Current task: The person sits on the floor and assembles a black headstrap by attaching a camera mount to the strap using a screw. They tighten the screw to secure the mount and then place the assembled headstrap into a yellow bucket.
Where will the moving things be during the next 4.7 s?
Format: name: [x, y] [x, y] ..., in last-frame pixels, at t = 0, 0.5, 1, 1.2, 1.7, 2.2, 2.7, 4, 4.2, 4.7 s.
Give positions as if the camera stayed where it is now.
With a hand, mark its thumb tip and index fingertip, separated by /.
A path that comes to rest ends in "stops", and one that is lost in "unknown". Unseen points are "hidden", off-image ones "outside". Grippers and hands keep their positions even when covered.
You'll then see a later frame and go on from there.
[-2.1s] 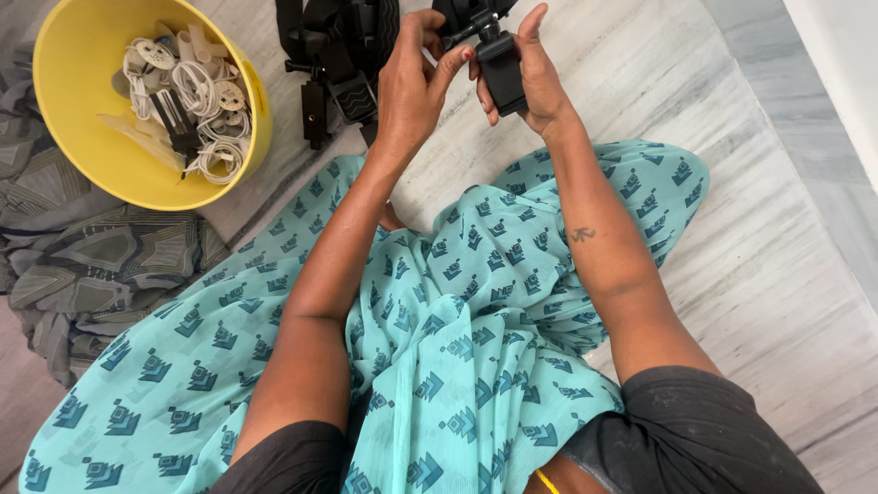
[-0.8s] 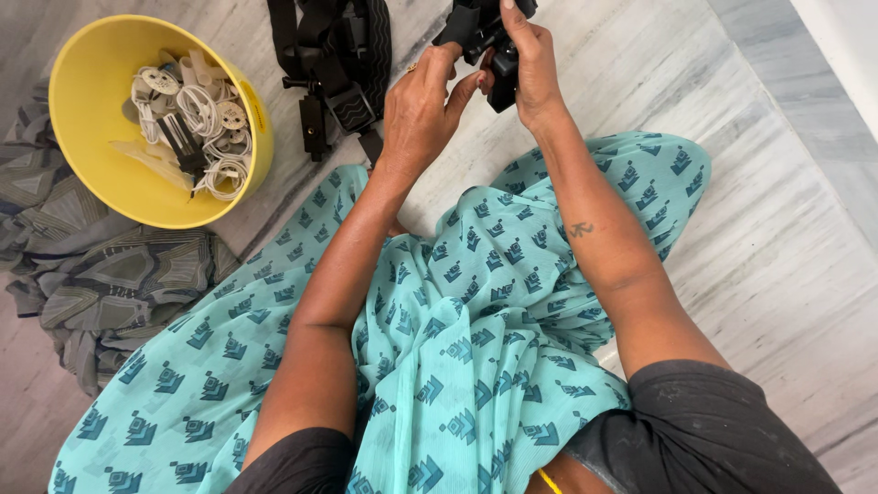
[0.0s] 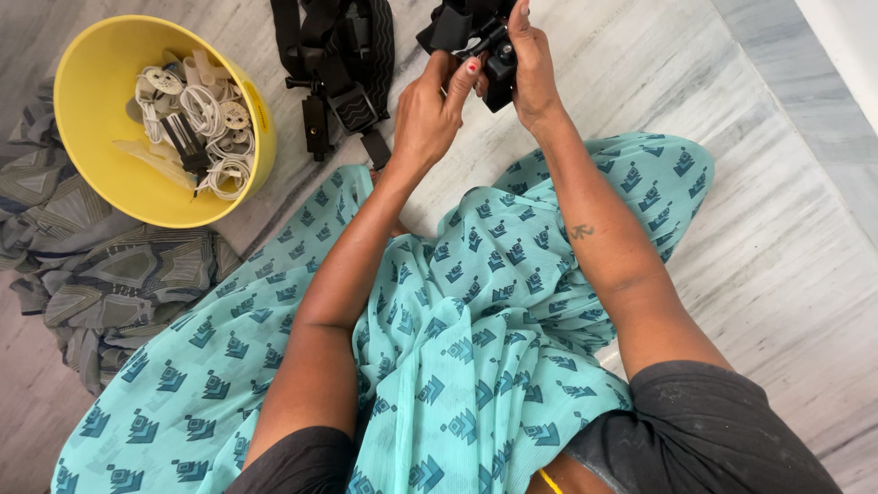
black headstrap with phone clamp mount: [480, 37] [478, 27] [474, 32] [470, 35] [457, 47] [456, 52] [478, 30] [453, 27] [452, 22] [460, 13]
left hand: [475, 62]/[461, 83] [454, 49]/[469, 82] [474, 65]/[466, 59] [465, 59]/[461, 64] [432, 38]/[396, 22] [450, 33]/[446, 58] outside/[588, 488] outside/[592, 420] [544, 474]/[514, 405] [445, 30]/[438, 76]
right hand: [525, 10]/[483, 61] [498, 16]/[484, 54] [504, 8]/[484, 58] [497, 7]/[479, 60] [478, 22]/[474, 88] [488, 24]/[475, 86] outside/[480, 43] outside/[470, 46] outside/[468, 43] outside/[465, 42]

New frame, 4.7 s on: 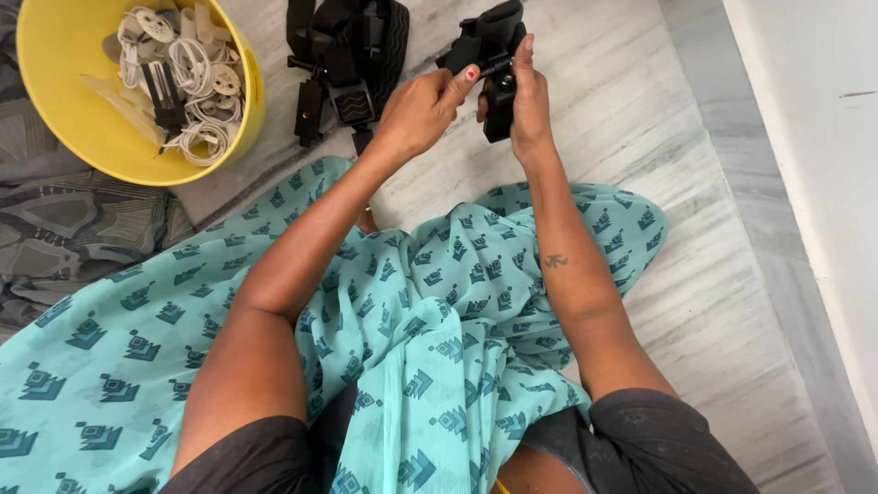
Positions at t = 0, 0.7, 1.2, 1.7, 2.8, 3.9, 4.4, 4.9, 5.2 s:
black headstrap with phone clamp mount: [491, 58] [475, 62] [437, 81] [567, 48] [544, 32] [544, 41] stops
black headstrap with wavy grip pattern and mount: [364, 66] [364, 66] [364, 66] [403, 82] [422, 15] [475, 70] [486, 43] [474, 31] [481, 39]
left hand: [475, 68]/[455, 105] [459, 70]/[429, 90] [439, 40]/[435, 63] [405, 32]/[385, 41] outside [475, 44]/[443, 12] [490, 88]/[461, 12] [437, 25]/outside [445, 40]/outside
right hand: [534, 41]/[486, 83] [504, 49]/[482, 87] [473, 65]/[459, 109] [585, 29]/[573, 63] [508, 40]/[501, 37] [483, 57]/[479, 49] [537, 56]/[491, 19] [492, 70]/[476, 52] [530, 67]/[513, 11]

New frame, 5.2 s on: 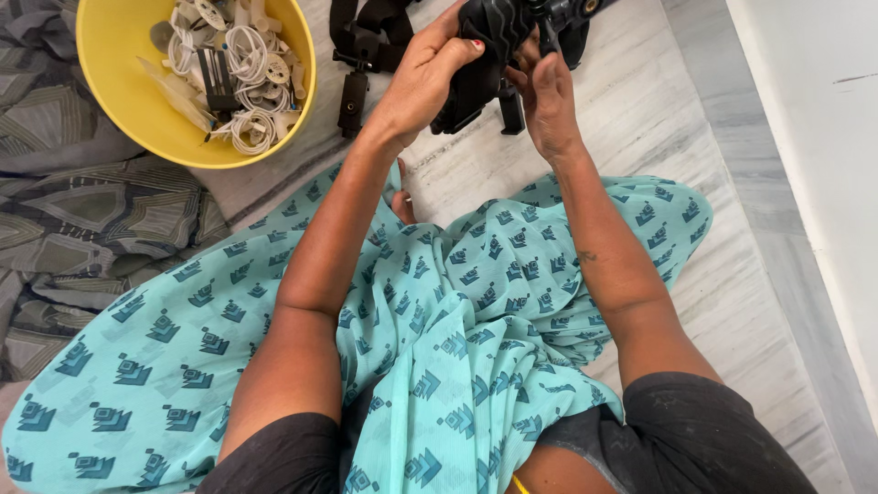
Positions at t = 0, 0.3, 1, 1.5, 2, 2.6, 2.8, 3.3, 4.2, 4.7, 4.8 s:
black headstrap with wavy grip pattern and mount: [499, 44] [514, 62] [506, 61] [492, 85] [489, 89] [499, 84] [501, 74] [492, 88] [512, 74] [504, 82] [503, 80]
left hand: [469, 45]/[487, 6] [483, 80]/[483, 67] [515, 82]/[506, 24] [460, 59]/[490, 6] [479, 42]/[455, 71] [487, 46]/[471, 52] [492, 44]/[477, 56] [488, 44]/[477, 57] [505, 54]/[504, 25] [506, 54]/[493, 34] [500, 49]/[480, 39]
right hand: [548, 70]/[527, 18] [547, 70]/[526, 35] [490, 79]/[502, 36] [539, 74]/[503, 66] [513, 78]/[496, 72] [517, 75]/[499, 65] [520, 76]/[503, 66] [538, 70]/[497, 79] [539, 67]/[510, 59] [535, 73]/[510, 70] [521, 78]/[502, 69]

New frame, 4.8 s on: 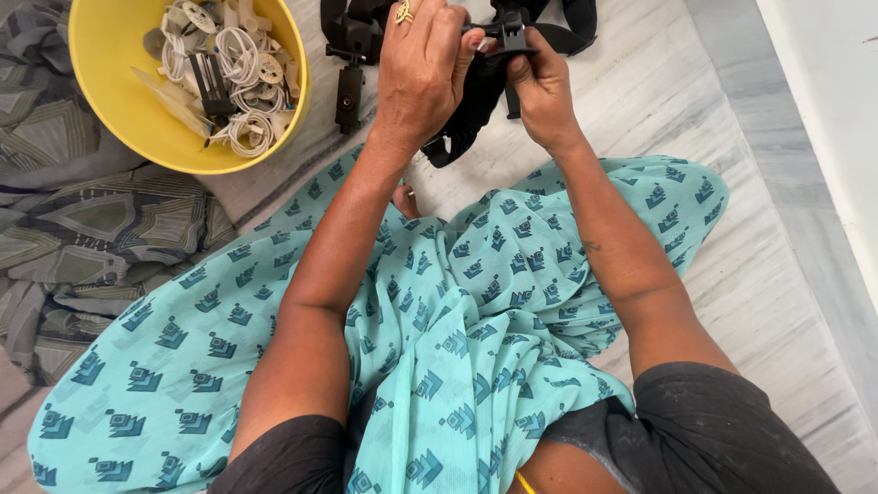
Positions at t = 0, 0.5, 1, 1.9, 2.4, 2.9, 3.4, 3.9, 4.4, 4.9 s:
left hand: [487, 31]/[465, 22] [467, 10]/[462, 53] [485, 31]/[477, 7] [488, 31]/outside [484, 26]/[462, 21] [457, 12]/[463, 31] [469, 21]/[465, 50] [457, 14]/[462, 59] [466, 43]/[478, 48] [484, 42]/[492, 55]
right hand: [514, 59]/[494, 51] [510, 52]/[505, 28] [531, 50]/[509, 50] [538, 49]/[515, 53] [529, 54]/[510, 60] [513, 59]/[502, 44] [514, 62]/[503, 51] [510, 60]/[505, 49] [514, 57]/[501, 46] [527, 44]/[526, 39]

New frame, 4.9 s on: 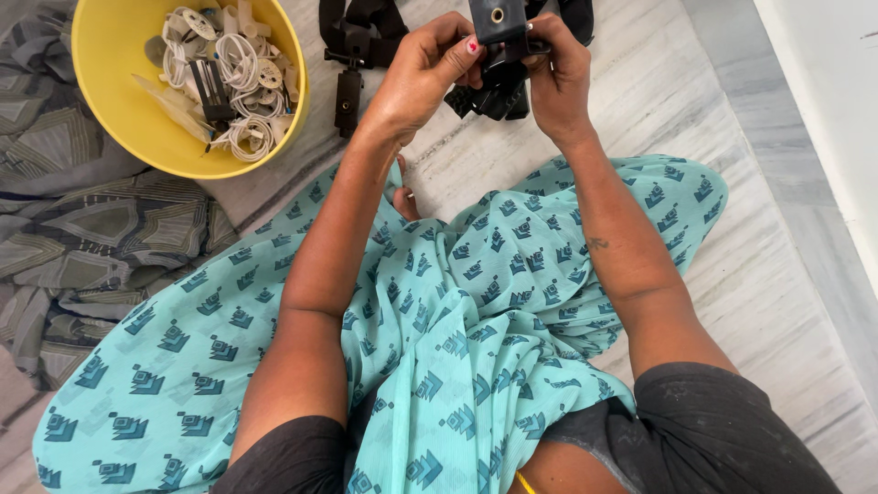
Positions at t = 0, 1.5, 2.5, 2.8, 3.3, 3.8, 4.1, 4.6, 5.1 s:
black headstrap with wavy grip pattern and mount: [497, 55] [460, 98] [481, 68] [472, 26] [469, 59] outside [448, 44] [471, 17] [487, 55]
left hand: [477, 43]/[485, 55] outside [456, 28]/[451, 27] [441, 17]/outside outside outside [417, 0]/outside [454, 22]/[443, 4] [469, 64]/outside
right hand: [520, 44]/[519, 39] [482, 142]/[497, 109] [493, 62]/[512, 25] [496, 49]/[513, 12] [525, 18]/[508, 54] [446, 60]/[458, 32] [463, 82]/[461, 107] [506, 53]/outside outside

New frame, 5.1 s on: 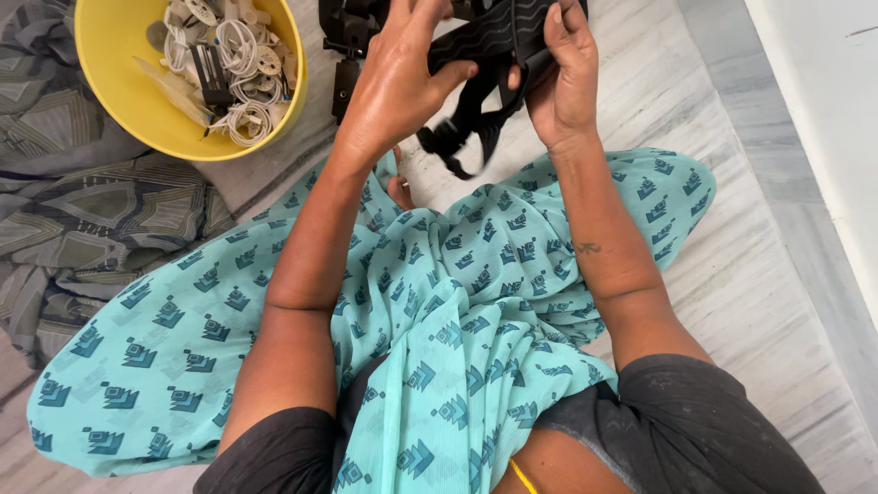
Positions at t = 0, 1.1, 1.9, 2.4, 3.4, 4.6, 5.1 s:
black headstrap with wavy grip pattern and mount: [494, 58] [500, 60] [462, 87] [474, 68] [492, 82] [503, 63] [529, 53]
left hand: [475, 66]/outside [522, 72]/[497, 29] outside/[408, 27] unknown
right hand: [559, 5]/[533, 3] [554, 22]/[556, 24] [492, 123]/[486, 66] [513, 83]/[517, 54] [512, 75]/[506, 48] [507, 58]/[508, 46] [555, 26]/[543, 28]

